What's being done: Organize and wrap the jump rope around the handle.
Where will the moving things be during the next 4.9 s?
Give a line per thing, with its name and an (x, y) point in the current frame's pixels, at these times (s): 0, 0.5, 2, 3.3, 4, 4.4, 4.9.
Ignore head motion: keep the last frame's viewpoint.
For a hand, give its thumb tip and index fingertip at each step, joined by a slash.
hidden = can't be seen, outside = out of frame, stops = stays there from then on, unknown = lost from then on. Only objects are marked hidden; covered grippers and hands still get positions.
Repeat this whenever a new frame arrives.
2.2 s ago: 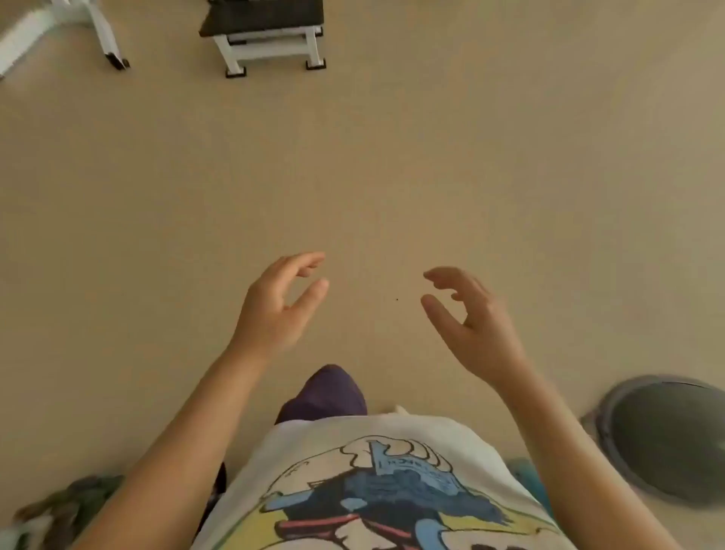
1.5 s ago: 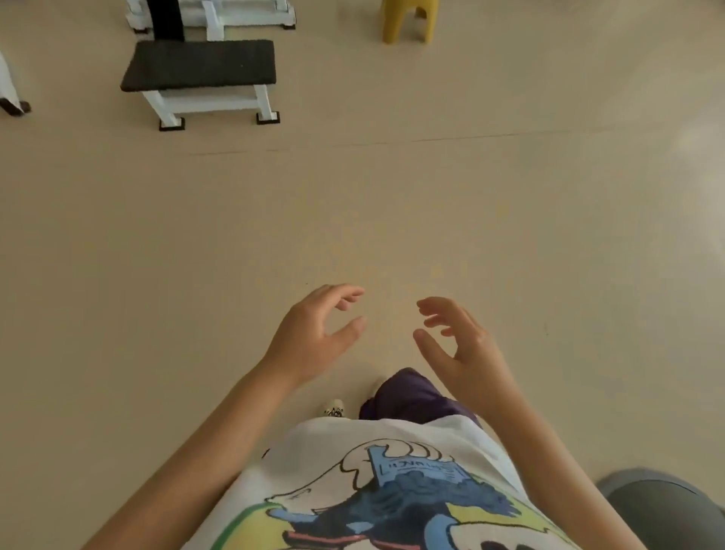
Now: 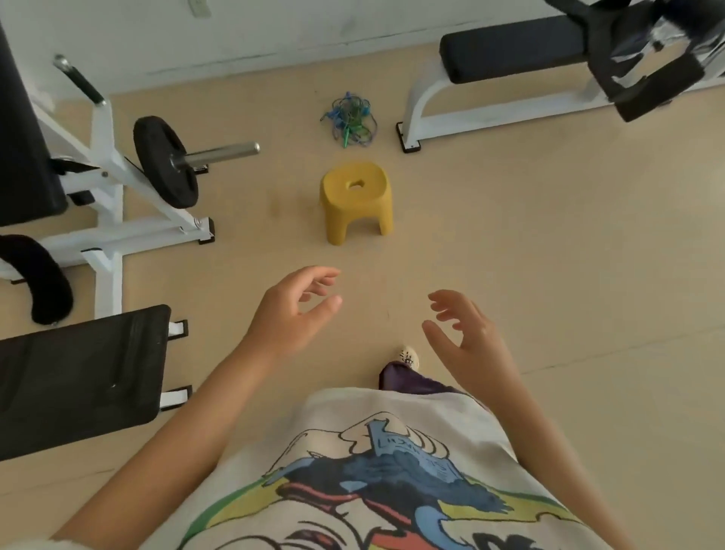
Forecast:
striped jump rope with blue handles: (352, 119) (352, 119) (352, 119) (352, 119) (349, 117) (337, 63) outside
left hand: (339, 300)/(341, 277) (355, 103)/(354, 90) outside (328, 58)/(327, 60) (342, 102)/(340, 107) (331, 39)/(331, 42) outside
right hand: (425, 325)/(426, 300) (423, 72)/(421, 60) outside (358, 55)/(363, 56) (346, 103)/(354, 104) (336, 44)/(339, 51) outside

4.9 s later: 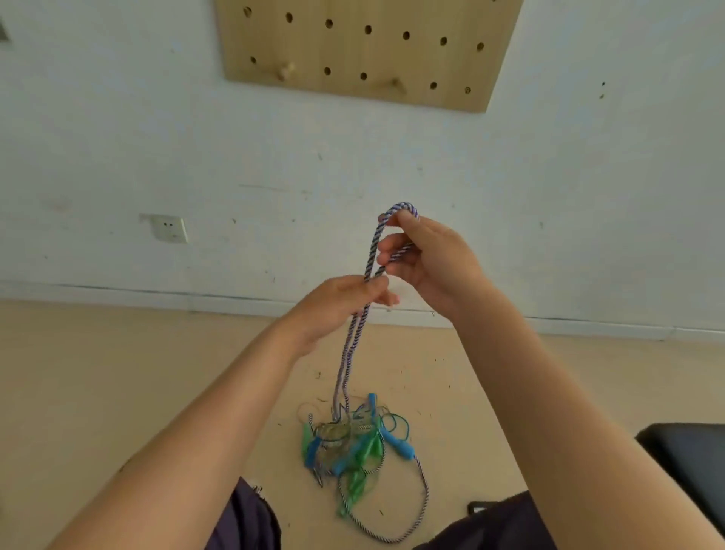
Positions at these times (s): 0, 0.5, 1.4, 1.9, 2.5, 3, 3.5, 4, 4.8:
striped jump rope with blue handles: (360, 323) (364, 362) (362, 379) (363, 370) (367, 391) (371, 351) (372, 361) (373, 368) (360, 401)
left hand: (391, 277)/(391, 303) (360, 333)/(355, 355) (368, 350)/(356, 373) (351, 352)/(350, 376) (378, 348)/(360, 381) (333, 327)/(329, 344) (342, 344)/(331, 366) (350, 354)/(342, 378) (365, 370)/(364, 367)
right hand: (401, 215)/(382, 226) (385, 334)/(396, 292) (363, 356)/(399, 286) (385, 321)/(395, 344) (350, 375)/(361, 385) (408, 325)/(408, 346) (425, 312)/(423, 334) (409, 317)/(420, 346) (358, 364)/(378, 390)

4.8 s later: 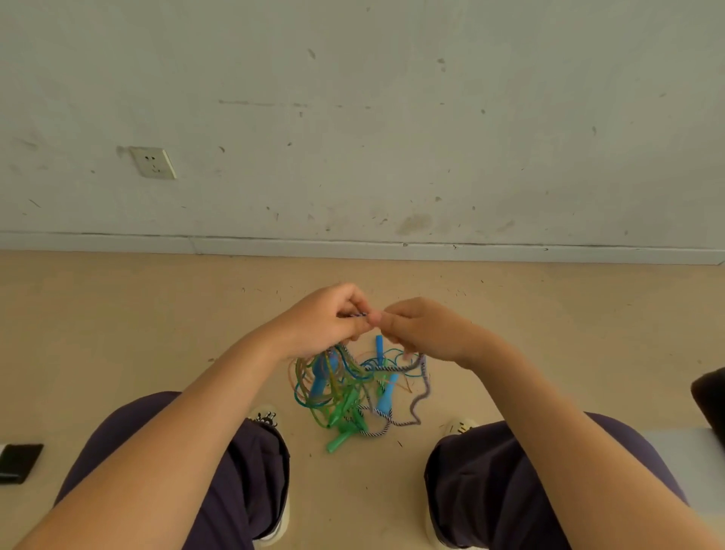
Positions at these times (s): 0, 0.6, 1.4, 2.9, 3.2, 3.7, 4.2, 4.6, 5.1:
striped jump rope with blue handles: (368, 357) (365, 346) (390, 328) (362, 318) (356, 306) (351, 294) (363, 328) (356, 307) (363, 314)
left hand: (375, 318)/(373, 315) (373, 328)/(373, 323) (351, 265)/(358, 277) (393, 322)/(384, 298) (375, 297)/(364, 313) (358, 285)/(346, 294) (383, 343)/(377, 323) (357, 304)/(349, 315) (365, 291)/(359, 319)
right hand: (366, 313)/(391, 342) (377, 310)/(380, 320) (409, 277)/(407, 292) (397, 277)/(386, 288) (398, 292)/(394, 301) (428, 260)/(420, 276) (373, 320)/(374, 313) (441, 259)/(433, 258) (407, 278)/(403, 282)

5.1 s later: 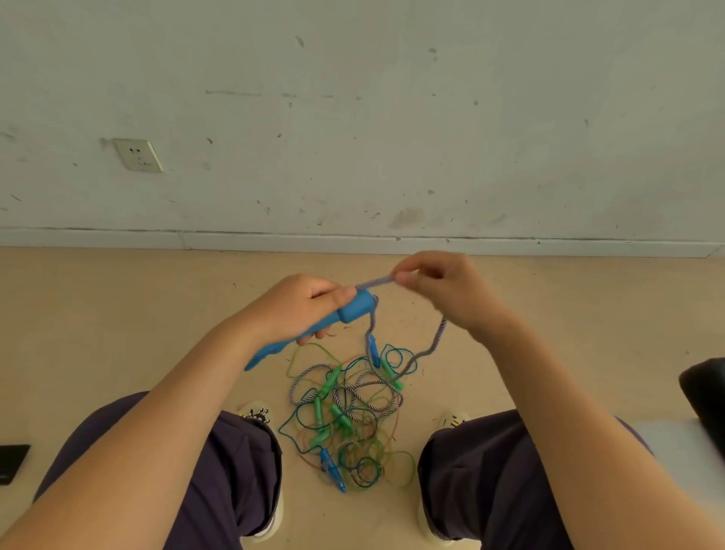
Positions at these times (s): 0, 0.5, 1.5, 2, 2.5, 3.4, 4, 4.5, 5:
striped jump rope with blue handles: (353, 308) (359, 321) (353, 313) (355, 322) (360, 319) (345, 259) (340, 262) (336, 259) (356, 306)
left hand: (355, 285)/(350, 314) (370, 303)/(364, 324) (353, 317)/(356, 287) (371, 318)/(381, 290) (370, 338)/(378, 310) (354, 271)/(363, 283) (351, 272)/(348, 279) (350, 269)/(346, 272) (356, 336)/(351, 324)
right hand: (398, 272)/(394, 276) (372, 294)/(371, 296) (376, 292)/(383, 292) (367, 302)/(375, 308) (370, 276)/(369, 288) (413, 249)/(391, 247) (375, 290)/(382, 300) (375, 285)/(378, 283) (368, 300)/(363, 300)

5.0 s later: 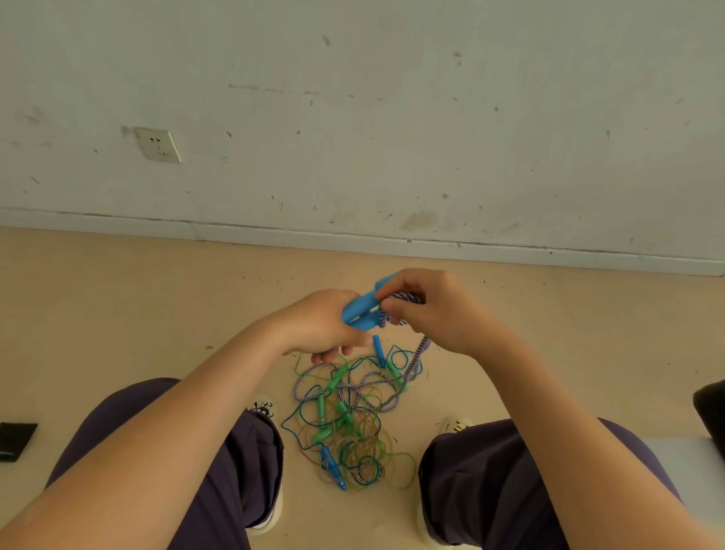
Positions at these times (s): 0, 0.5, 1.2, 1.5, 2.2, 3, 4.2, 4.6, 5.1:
striped jump rope with blue handles: (372, 306) (391, 347) (386, 287) (385, 275) (375, 267) (370, 256) (384, 341) (383, 346) (379, 303)
left hand: (370, 336)/(365, 323) (399, 339)/(368, 358) (389, 316)/(377, 309) (389, 300)/(388, 261) (381, 290)/(384, 274) (383, 277)/(385, 260) (374, 360)/(383, 345) (372, 367)/(375, 357) (374, 328)/(376, 296)
right hand: (385, 301)/(379, 300) (372, 314)/(409, 294) (388, 283)/(383, 285) (395, 260)/(396, 285) (390, 258)/(393, 301) (384, 264)/(389, 292) (368, 304)/(389, 302) (373, 306)/(381, 302) (393, 279)/(372, 284)

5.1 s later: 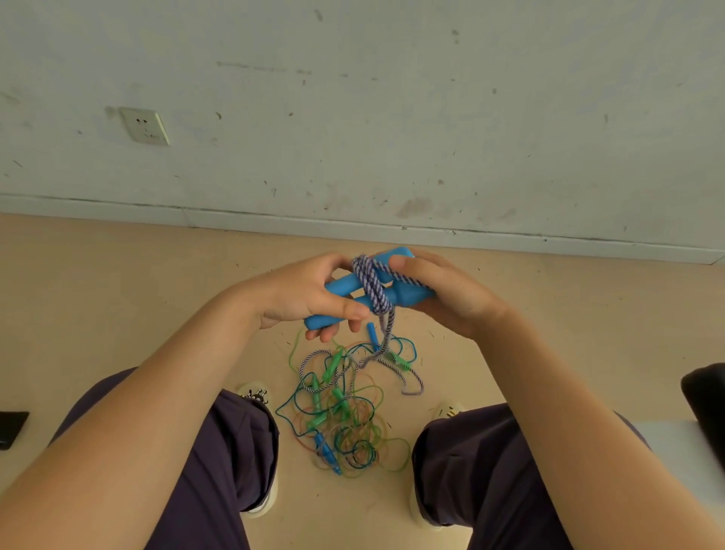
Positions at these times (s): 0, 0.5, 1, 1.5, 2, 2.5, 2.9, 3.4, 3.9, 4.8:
striped jump rope with blue handles: (373, 287) (349, 230) (344, 234) (382, 309) (385, 301) (374, 248) (357, 240) (366, 255) (381, 297) (376, 278)
left hand: (367, 312)/(370, 281) (356, 252)/(350, 242) (349, 251)/(336, 235) (374, 335)/(384, 293) (380, 333)/(370, 284) (380, 275)/(361, 252) (361, 260)/(349, 247) (369, 282)/(349, 250) (385, 338)/(353, 305) (385, 287)/(337, 294)
right hand: (387, 262)/(366, 268) (375, 284)/(367, 291) (402, 258)/(409, 283) (385, 264)/(386, 277) (384, 262)/(381, 274) (367, 283)/(365, 275) (386, 269)/(386, 295) (402, 245)/(405, 269) (374, 268)/(395, 261) (380, 253)/(402, 257)

